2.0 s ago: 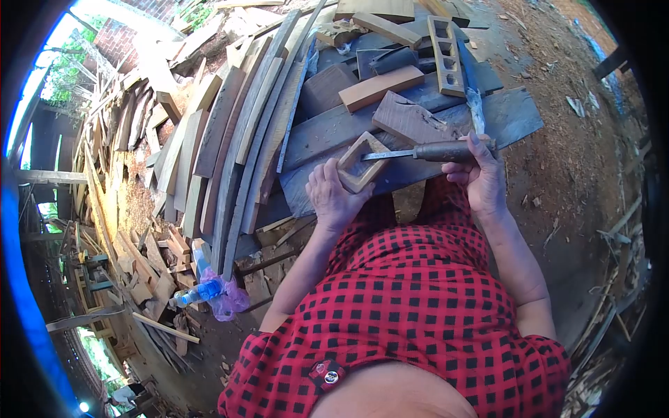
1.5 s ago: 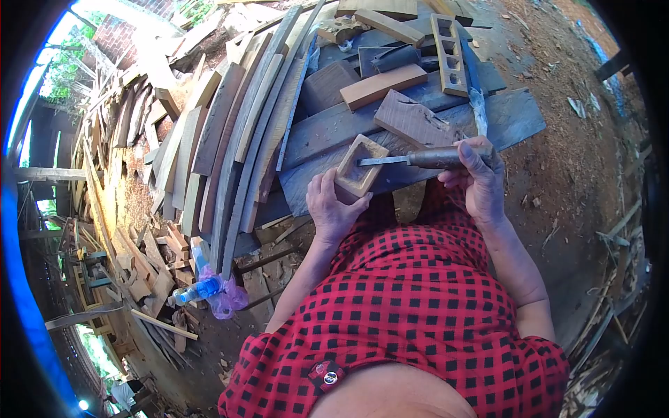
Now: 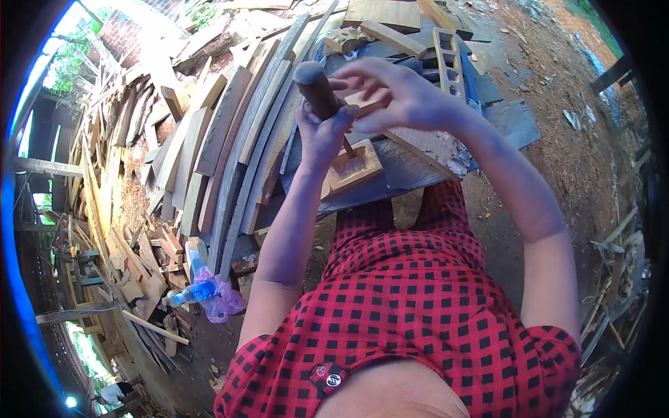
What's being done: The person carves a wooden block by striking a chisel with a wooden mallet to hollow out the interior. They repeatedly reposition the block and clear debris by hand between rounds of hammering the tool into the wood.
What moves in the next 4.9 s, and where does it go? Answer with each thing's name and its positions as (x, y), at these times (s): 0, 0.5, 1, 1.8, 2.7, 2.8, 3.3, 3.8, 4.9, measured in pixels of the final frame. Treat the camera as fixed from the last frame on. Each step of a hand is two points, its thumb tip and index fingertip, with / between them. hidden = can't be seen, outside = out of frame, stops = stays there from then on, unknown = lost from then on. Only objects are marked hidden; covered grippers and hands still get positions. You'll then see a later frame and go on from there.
wooden-handled chisel: (325, 104) (325, 99) (340, 100) (341, 92) (340, 94) (340, 95) (306, 111) (306, 114) (331, 111)
rough wooden slab mallet: (426, 145) (417, 130) (341, 62) (338, 51) (384, 4) (371, 9) (387, 149) (401, 153) (421, 82)
left hand: (354, 105)/(346, 91) (356, 105)/(345, 101) (370, 106)/(356, 102) (368, 101)/(355, 99) (368, 103)/(357, 101) (368, 104)/(355, 101) (338, 108)/(324, 109) (339, 112)/(327, 110) (364, 115)/(353, 113)
right hand: (363, 130)/(341, 77) (435, 167)/(449, 124) (407, 93)/(385, 27) (391, 81)/(392, 43) (381, 21)/outside (385, 70)/(371, 18) (393, 173)/(396, 159) (408, 174)/(409, 166) (450, 144)/(436, 92)

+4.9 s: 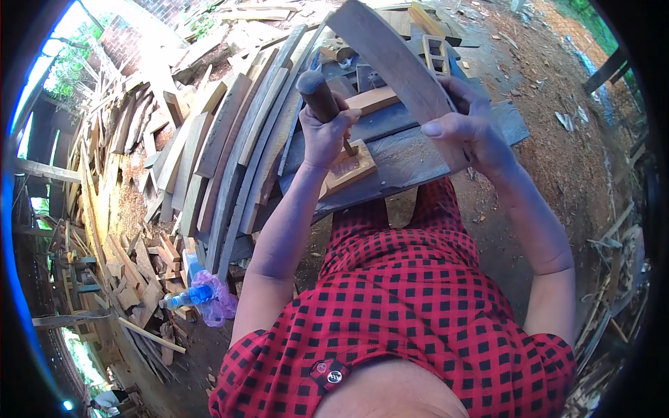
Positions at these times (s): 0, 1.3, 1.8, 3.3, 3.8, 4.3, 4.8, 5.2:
wooden-handled chisel: (326, 110) (332, 109) (325, 100) (322, 103) (320, 103) (323, 109) (321, 105) (314, 103)
rough wooden slab mallet: (403, 75) (409, 26) (328, 5) (291, 2) (310, 4) (308, 69) (300, 38) (353, 86)
left hand: (357, 113)/(347, 111) (361, 111)/(350, 111) (354, 105)/(342, 104) (351, 105)/(340, 106) (350, 105)/(338, 106) (351, 106)/(340, 108) (350, 106)/(340, 107) (342, 104)/(335, 103)
right hand: (432, 128)/(420, 87) (418, 68)/(407, 5) (344, 32)/(346, 4) (320, 19)/(341, 4) (332, 65)/(339, 33) (355, 88)/(343, 43) (349, 65)/(344, 20) (376, 119)/(367, 95)

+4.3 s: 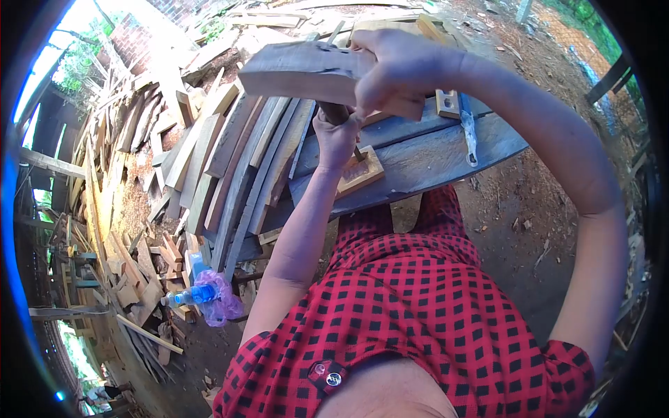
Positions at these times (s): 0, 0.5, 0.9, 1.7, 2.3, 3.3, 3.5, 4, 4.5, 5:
wooden-handled chisel: (337, 114) (335, 110) (328, 108) (294, 168) (319, 138) (339, 121) (343, 124) (350, 108) (370, 106) (305, 138)
rough wooden slab mallet: (326, 75) (324, 46) (368, 93) (375, 154) (405, 146) (450, 45) (356, 59) (411, 23) (445, 19) (402, 133)
left hand: (363, 112)/(353, 114) (362, 113)/(353, 112) (354, 110)/(348, 109) (305, 149)/(297, 151) (348, 131)/(337, 129) (370, 125)/(359, 125) (372, 129)/(361, 131) (377, 121)/(365, 116) (392, 121)/(379, 113) (335, 125)/(326, 132)
right hand: (370, 94)/(358, 53) (369, 73)/(363, 32) (388, 123)/(379, 101) (380, 175)/(381, 165) (416, 161)/(401, 166) (416, 105)/(401, 47) (405, 99)/(387, 44) (343, 14)/outside (419, 49)/(411, 8) (409, 154)/(405, 152)

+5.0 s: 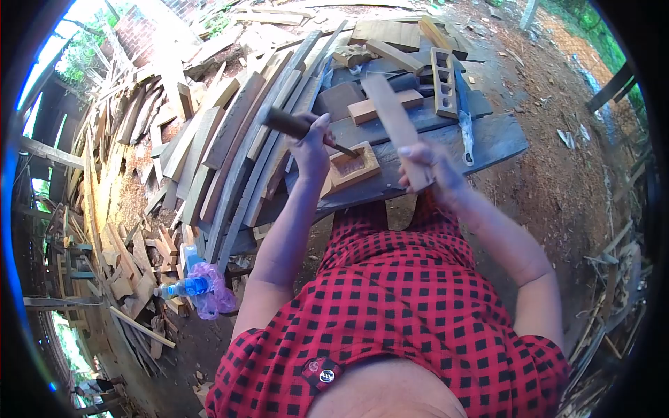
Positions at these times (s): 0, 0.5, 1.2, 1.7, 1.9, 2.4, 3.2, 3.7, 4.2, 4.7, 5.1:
wooden-handled chisel: (302, 130) (312, 124) (330, 129) (336, 128) (334, 126) (328, 110) (328, 107) (327, 108) (318, 106) (327, 123) (315, 129)
rough wooden slab mallet: (397, 127) (396, 149) (401, 97) (358, 83) (348, 57) (350, 20) (376, 27) (383, 110) (368, 143) stops
left hand: (332, 118)/(323, 124) (342, 121)/(332, 120) (362, 130)/(351, 128) (364, 127)/(356, 124) (362, 125)/(353, 125) (357, 115)/(347, 114) (358, 112)/(347, 113) (356, 111)/(345, 115) (352, 110)/(340, 112) (354, 125)/(344, 122) (345, 121)/(334, 122)
right hand: (404, 147)/(401, 146) (402, 167)/(402, 164) (424, 151)/(419, 102) (421, 128)/(403, 48) (405, 112)/(382, 40) (367, 84)/(359, 30) (359, 35)/(348, 1) (387, 136)/(384, 130) (369, 161)/(372, 156) stops

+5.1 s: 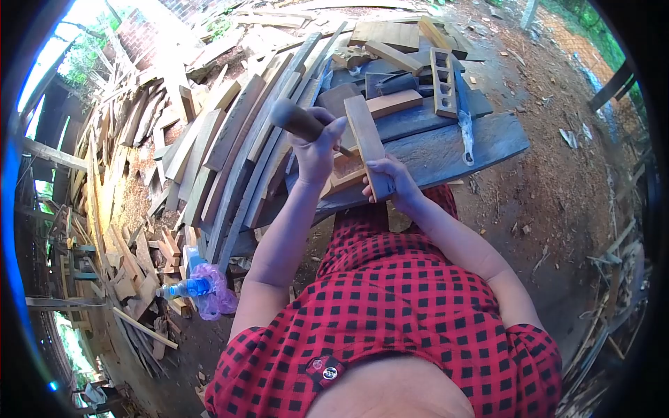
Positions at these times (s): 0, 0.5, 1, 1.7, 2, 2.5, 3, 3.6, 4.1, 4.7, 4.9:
wooden-handled chisel: (311, 130) (314, 125) (320, 128) (321, 119) (312, 114) (310, 111) (310, 114) (294, 126) (298, 127) (307, 125) (304, 123)
rough wooden slab mallet: (368, 145) (367, 144) (367, 144) (311, 65) (304, 20) (280, 48) (294, 83) (319, 74) (354, 54) (305, 89) (261, 36)
left hand: (341, 121)/(331, 122) (348, 128)/(337, 124) (352, 130)/(341, 127) (347, 122)/(340, 124) (341, 118)/(333, 120) (337, 113)/(328, 115) (337, 112)/(327, 114) (324, 120)/(315, 125) (327, 122)/(317, 124) (335, 124)/(326, 128) (334, 123)/(325, 127)
right hand: (372, 162)/(370, 159) (372, 162)/(369, 158) (373, 162)/(369, 157) (355, 96)/(347, 38) (328, 72)/(327, 27) (327, 92)/(328, 55) (327, 109)/(325, 62) (353, 103)/(349, 66) (395, 96)/(384, 49) (343, 113)/(341, 68) (291, 76)/(312, 12)

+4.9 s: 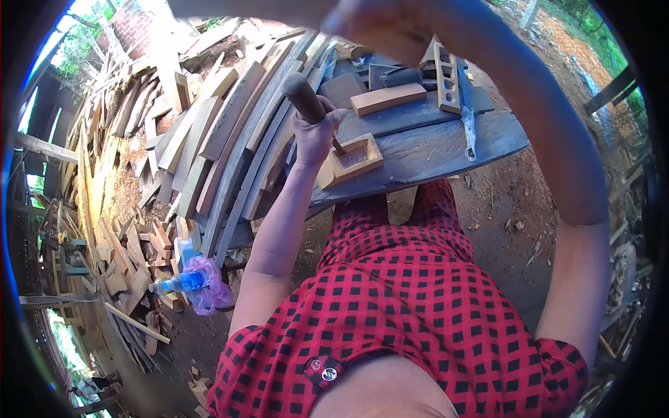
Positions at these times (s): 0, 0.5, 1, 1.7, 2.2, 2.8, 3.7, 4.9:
wooden-handled chisel: (313, 111) (303, 114) (302, 117) (293, 120) (289, 117) (304, 116) (304, 118) (326, 154)
rough wooden slab mallet: (293, 10) (330, 16) (291, 82) (312, 81) (387, 61) (387, 49) (276, 33) (430, 137)
left hand: (343, 113)/(334, 116) (333, 110)/(323, 113) (331, 111)/(322, 115) (318, 115)/(310, 115) (320, 108)/(309, 111) (336, 111)/(323, 114) (331, 111)/(321, 116) (333, 165)/(330, 145)
right hand: (330, 54)/outside (320, 65)/(329, 30) (341, 102)/(326, 65) (348, 116)/(341, 68) (429, 115)/(424, 58) (427, 101)/(422, 49) (341, 94)/(332, 50) (451, 165)/(457, 129)

